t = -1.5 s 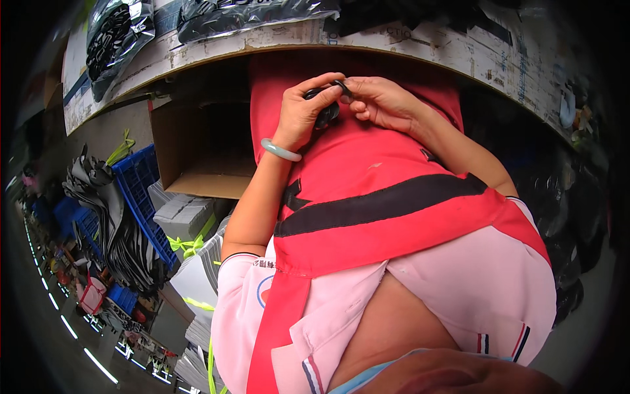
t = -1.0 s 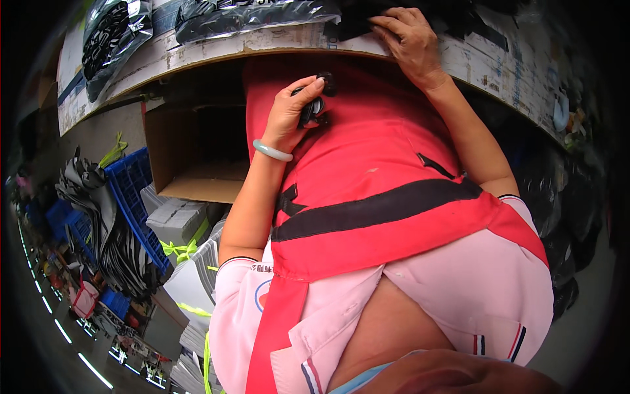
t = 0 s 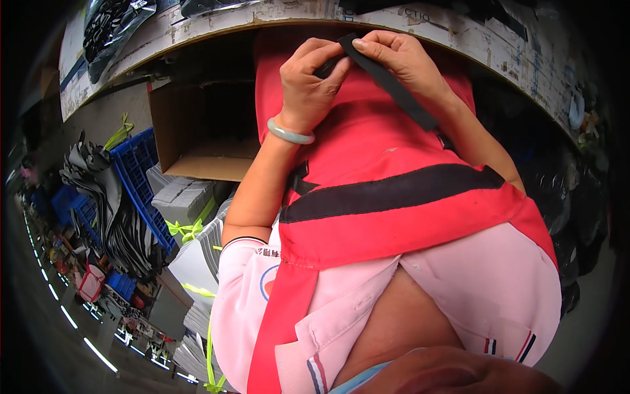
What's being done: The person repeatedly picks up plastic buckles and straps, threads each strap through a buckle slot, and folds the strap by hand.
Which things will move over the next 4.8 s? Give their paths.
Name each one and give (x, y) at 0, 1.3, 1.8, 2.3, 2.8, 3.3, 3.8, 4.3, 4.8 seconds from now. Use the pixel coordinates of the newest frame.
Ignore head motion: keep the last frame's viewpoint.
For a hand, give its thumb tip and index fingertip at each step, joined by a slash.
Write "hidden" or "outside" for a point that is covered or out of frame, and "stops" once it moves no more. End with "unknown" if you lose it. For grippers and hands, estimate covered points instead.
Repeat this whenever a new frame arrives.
bunch of black plastic buckles: (323, 71) (328, 76) (320, 83) (324, 103) (260, 143) (315, 123) (311, 111) (313, 101) (317, 82)
black plastic buckle: (345, 43) (336, 41) (347, 62) (356, 86) (283, 127) hidden hidden hidden hidden
black webbing strap: (391, 86) (352, 53) (350, 75) (348, 72) (285, 109) hidden hidden hidden hidden
black plastic buckle: hidden hidden hidden hidden hidden (306, 103) (318, 72) (318, 61) (331, 52)
black webbing strap: hidden hidden hidden hidden hidden hidden hidden (374, 0) (378, 92)
left hand: (348, 58)/(345, 46) (336, 46)/(334, 44) (344, 70)/(343, 59) (349, 93)/(349, 81) (276, 126)/(275, 117) (334, 104)/(319, 61) (313, 77)/(322, 85) (312, 67)/(323, 73) (336, 70)/(337, 64)
right hand: (360, 44)/(361, 61) (368, 52)/(364, 42) (362, 51)/(353, 54) (357, 55)/(352, 60) (325, 89)/(318, 80) (316, 98)/(311, 91) (345, 63)/(336, 53) (394, 2)/outside (348, 53)/(347, 64)

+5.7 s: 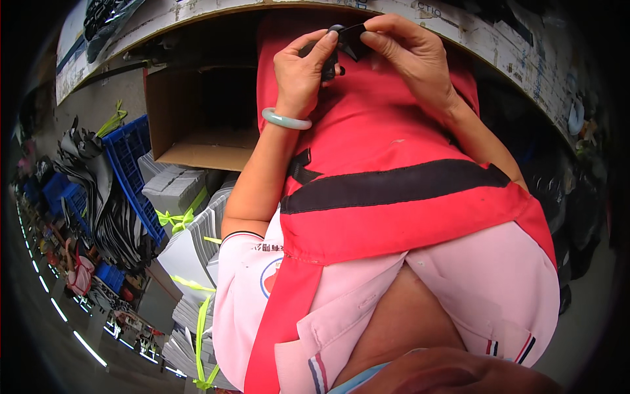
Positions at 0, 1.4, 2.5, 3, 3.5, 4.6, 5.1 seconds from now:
bunch of black plastic buckles: (326, 65) (313, 98) (311, 98) (319, 93) (322, 90) (324, 80) (327, 76)
black plastic buckle: (337, 33) (349, 83) hidden hidden hidden hidden hidden
black webbing strap: (351, 43) (348, 63) hidden hidden hidden hidden hidden
black plastic buckle: hidden hidden (330, 58) (326, 59) (326, 46) (339, 44) (335, 43)
black webbing strap: hidden hidden hidden outside (411, 73) (374, 83) (350, 61)
left hand: (336, 39)/(338, 38) (340, 89)/(343, 77) (317, 67)/(329, 66) (312, 59)/(332, 68) (322, 54)/(335, 60) (331, 53)/(336, 44) (332, 48)/(337, 47)
right hand: (369, 41)/(364, 33) (355, 43)/(355, 40) (341, 52)/(333, 58) outside (383, 24)/(367, 13) (356, 34)/(342, 38) (359, 45)/(350, 38)

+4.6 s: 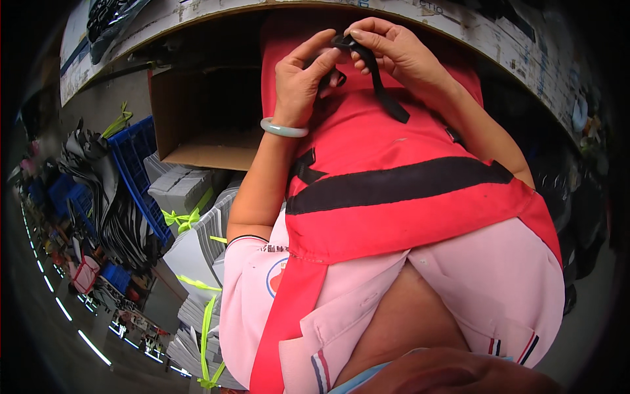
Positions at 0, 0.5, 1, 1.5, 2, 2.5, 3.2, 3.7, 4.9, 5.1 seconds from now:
bunch of black plastic buckles: (327, 79) (330, 74) (316, 68) hidden hidden hidden (300, 93) (312, 84) (330, 80) (329, 83)
black plastic buckle: (341, 42) (336, 42) (341, 42) (358, 81) (360, 91) (349, 98) hidden hidden hidden hidden
black webbing strap: (377, 81) (352, 59) (350, 55) (351, 62) (350, 65) (341, 74) hidden hidden hidden hidden
black plastic buckle: hidden hidden hidden hidden hidden hidden (324, 73) (320, 52) (345, 58) (338, 53)
left hand: (333, 52)/(338, 43) (334, 47)/(339, 46) (335, 53)/(335, 42) (345, 87)/(350, 73) (347, 98)/(356, 86) (339, 108)/(342, 94) (334, 91)/(310, 41) (299, 41)/(316, 39) (333, 46)/(346, 51) (339, 54)/(345, 51)
right hand: (357, 32)/(344, 37) (360, 43)/(351, 37) (352, 40)/(348, 36) (360, 42)/(353, 47) (357, 42)/(359, 46) (341, 52)/(345, 49) (328, 72)/(330, 75) (357, 29)/(352, 35) (496, 4)/outside (483, 10)/outside

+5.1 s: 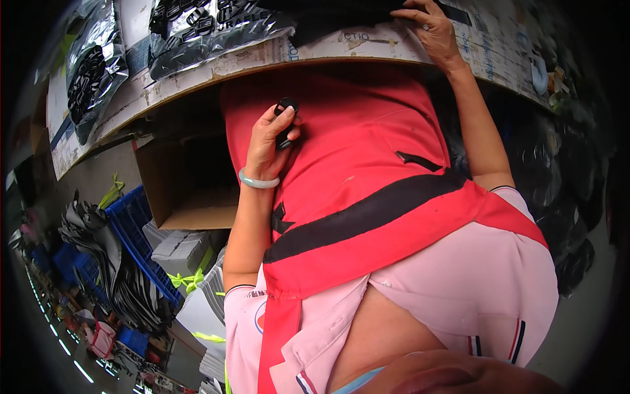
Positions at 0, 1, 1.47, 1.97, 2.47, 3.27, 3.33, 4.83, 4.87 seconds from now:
bunch of black plastic buckles: (285, 137) (278, 122) (280, 124) (280, 125) (279, 125) hidden hidden (272, 143) (271, 142)
black plastic buckle: (286, 107) (291, 92) (292, 96) (293, 94) (282, 92) (297, 119) (300, 121) hidden hidden
black webbing strap: hidden (325, 120) (322, 125) (312, 118) (301, 104) (298, 137) (299, 140) hidden hidden
left hand: (287, 109)/(292, 104) (293, 104)/(290, 97) (292, 108)/(288, 97) (292, 107)/(290, 92) (276, 96)/(279, 89) (291, 126)/(291, 117) (293, 128)/(293, 119) (260, 109)/(284, 105) (257, 108)/(279, 105)
right hand: (409, 18)/(400, 9) (306, 88)/(307, 102) (304, 91)/(302, 100) (302, 84)/(298, 88) (301, 95)/(304, 97) (302, 105)/(306, 111) (304, 112)/(310, 118) (290, 114)/(299, 118) (291, 109)/(300, 113)

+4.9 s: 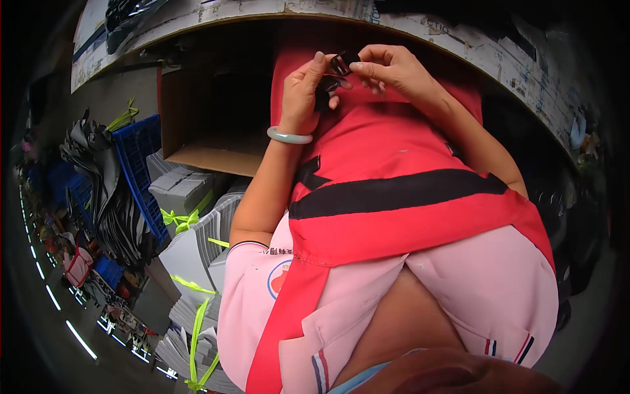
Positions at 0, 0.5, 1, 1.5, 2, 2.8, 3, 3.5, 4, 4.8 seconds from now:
bunch of black plastic buckles: (324, 95) (333, 85) (342, 89) (330, 73) (328, 74) (336, 82) (334, 79) hidden hidden hidden
black plastic buckle: (344, 63) (346, 61) (346, 54) (354, 55) (354, 49) (351, 49) (357, 54) (366, 86) (240, 109) hidden
black webbing strap: hidden hidden (419, 7) (394, 94) (388, 82) (366, 71) (364, 70) (364, 76) (234, 94) hidden
left hand: (322, 55)/(343, 61) (344, 56)/(344, 59) (350, 58)/(354, 65) (354, 65)/(355, 61) (350, 65)/(349, 54) (346, 53)/(347, 47) (349, 62)/(350, 52) (351, 88)/(359, 81) (216, 113)/(217, 106) (339, 72)/(339, 69)
right hand: (356, 68)/(362, 76) (374, 54)/(376, 50) (473, 9)/(473, 1) (371, 61)/(370, 69) (370, 50)/(361, 44) (370, 67)/(377, 67) (368, 57)/(370, 56) (375, 58)/(374, 62) (378, 57)/(379, 48) (362, 56)/(354, 42)

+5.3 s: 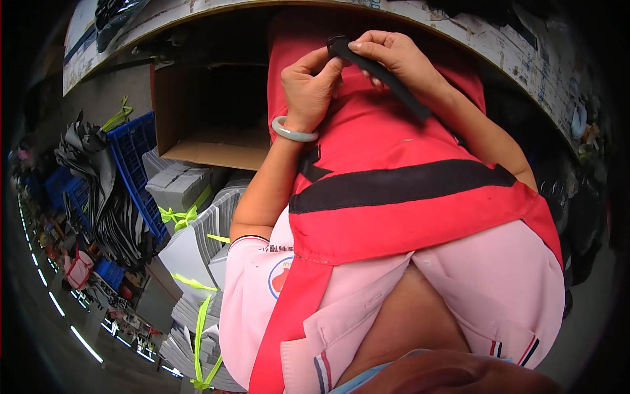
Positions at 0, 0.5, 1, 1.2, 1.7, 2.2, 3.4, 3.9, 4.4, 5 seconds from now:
black plastic buckle: (337, 45) (339, 42) (341, 34) (345, 36) (357, 60) (359, 70) hidden hidden hidden hidden
black webbing strap: (388, 80) (383, 73) (355, 41) (363, 52) (356, 70) (356, 54) hidden hidden hidden hidden
black plastic buckle: hidden hidden hidden hidden hidden hidden (336, 67) (345, 49) stops
black webbing strap: hidden hidden hidden hidden hidden hidden (381, 81) (385, 78) (391, 79) (394, 67)
left hand: (342, 61)/(343, 53) (337, 56)/(339, 45) (334, 41)/(341, 38) (338, 43)/(339, 37) (346, 66)/(350, 57) (345, 75)/(352, 67) (326, 51)/(342, 58) (334, 54)/(349, 51) (343, 59)/(343, 55) (340, 58)/(337, 51)
right hand: (355, 49)/(356, 61) (359, 30)/(349, 40) (370, 37)/(359, 29) (374, 40)/(371, 34) (362, 52)/(360, 59) (365, 38)/(365, 39) (358, 61)/(348, 50) (357, 47)/(350, 44) (361, 49)/(359, 59) (362, 39)/(360, 52)

